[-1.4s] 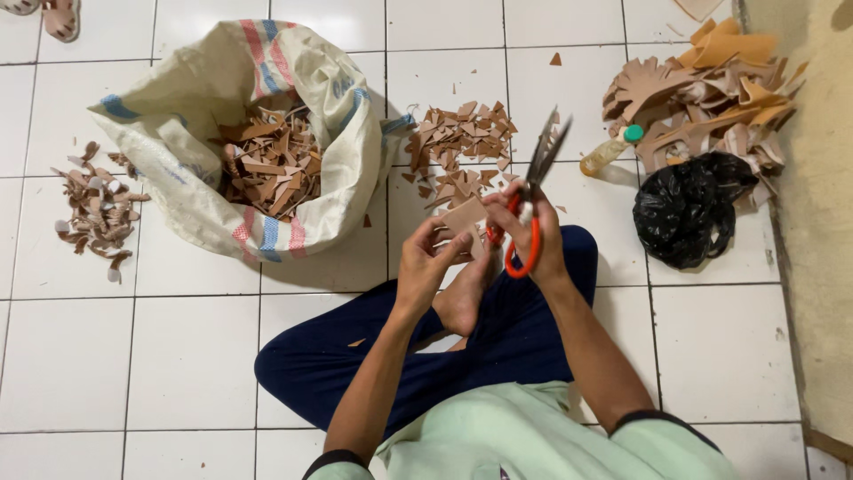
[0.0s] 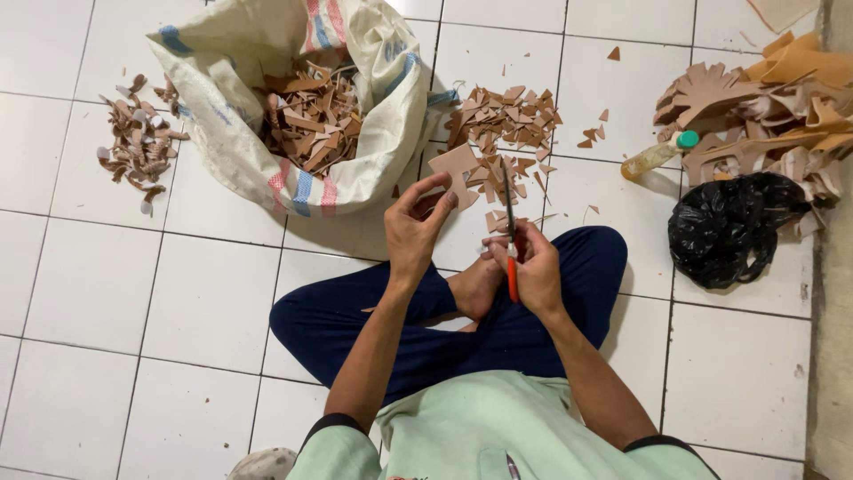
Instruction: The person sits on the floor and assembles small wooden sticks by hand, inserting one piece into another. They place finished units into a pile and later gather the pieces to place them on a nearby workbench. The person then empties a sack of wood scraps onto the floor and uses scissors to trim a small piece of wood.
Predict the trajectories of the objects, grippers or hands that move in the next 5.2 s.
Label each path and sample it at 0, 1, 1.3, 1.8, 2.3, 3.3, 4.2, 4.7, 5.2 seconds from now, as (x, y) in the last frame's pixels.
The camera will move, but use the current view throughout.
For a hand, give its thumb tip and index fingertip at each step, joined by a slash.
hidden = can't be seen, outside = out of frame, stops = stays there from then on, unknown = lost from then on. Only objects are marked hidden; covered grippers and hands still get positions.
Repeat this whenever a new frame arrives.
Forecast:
orange-handled scissors: (512, 243) (529, 236) (526, 239) (518, 242) (529, 213) (541, 214) (469, 260) (471, 265) (471, 258)
flat tan piece of wood: (456, 171) (468, 183) (469, 185) (450, 171) (449, 174) (446, 169) (441, 180) (445, 180) (465, 192)
left hand: (453, 198)/(445, 175) (484, 235)/(463, 193) (480, 234)/(464, 194) (460, 221)/(447, 179) (459, 224)/(447, 185) (462, 220)/(444, 181) (438, 210)/(426, 184) (441, 210)/(429, 185) (457, 220)/(448, 192)
right hand: (494, 247)/(499, 228) (505, 244)/(510, 231) (503, 246)/(507, 230) (498, 246)/(509, 232) (505, 217)/(518, 207) (516, 215)/(533, 207) (463, 267)/(461, 253) (465, 266)/(466, 258) (471, 260)/(470, 257)

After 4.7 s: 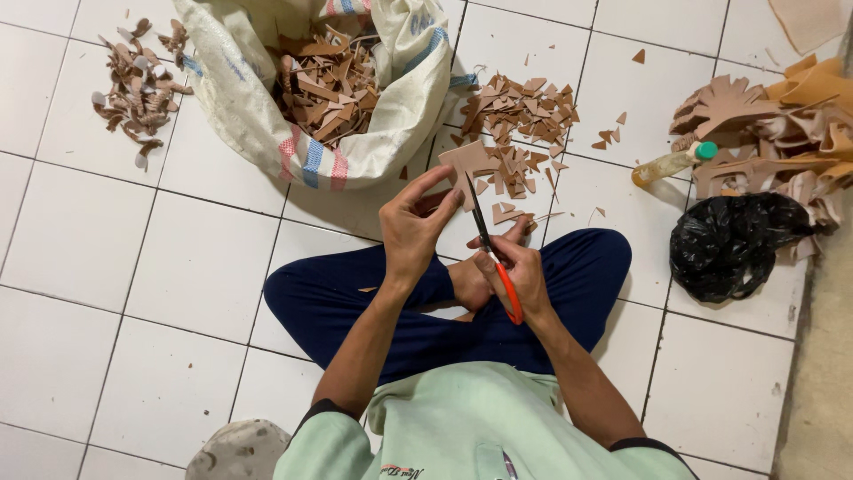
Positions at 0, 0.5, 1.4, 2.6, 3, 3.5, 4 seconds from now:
orange-handled scissors: (492, 253) (493, 246) (495, 239) (560, 201) stops
flat tan piece of wood: (465, 164) (485, 178) (444, 175) (458, 222) hidden hidden hidden
plastic glue bottle with green cap: (670, 164) (670, 164) (670, 164) (670, 164) (660, 164) (613, 173) (572, 209)
left hand: (458, 195)/(448, 167) (473, 206)/(467, 177) (445, 182)/(442, 172) (462, 226)/(461, 216) (474, 229)/(461, 244) (519, 195)/(508, 196) (495, 230)/(482, 235)
right hand: (474, 255)/(474, 247) (481, 249)/(478, 246) (487, 244)/(484, 242) (570, 187)/(558, 191) (685, 152)/(668, 142) (605, 182)/(616, 161) (568, 216)/(577, 193)

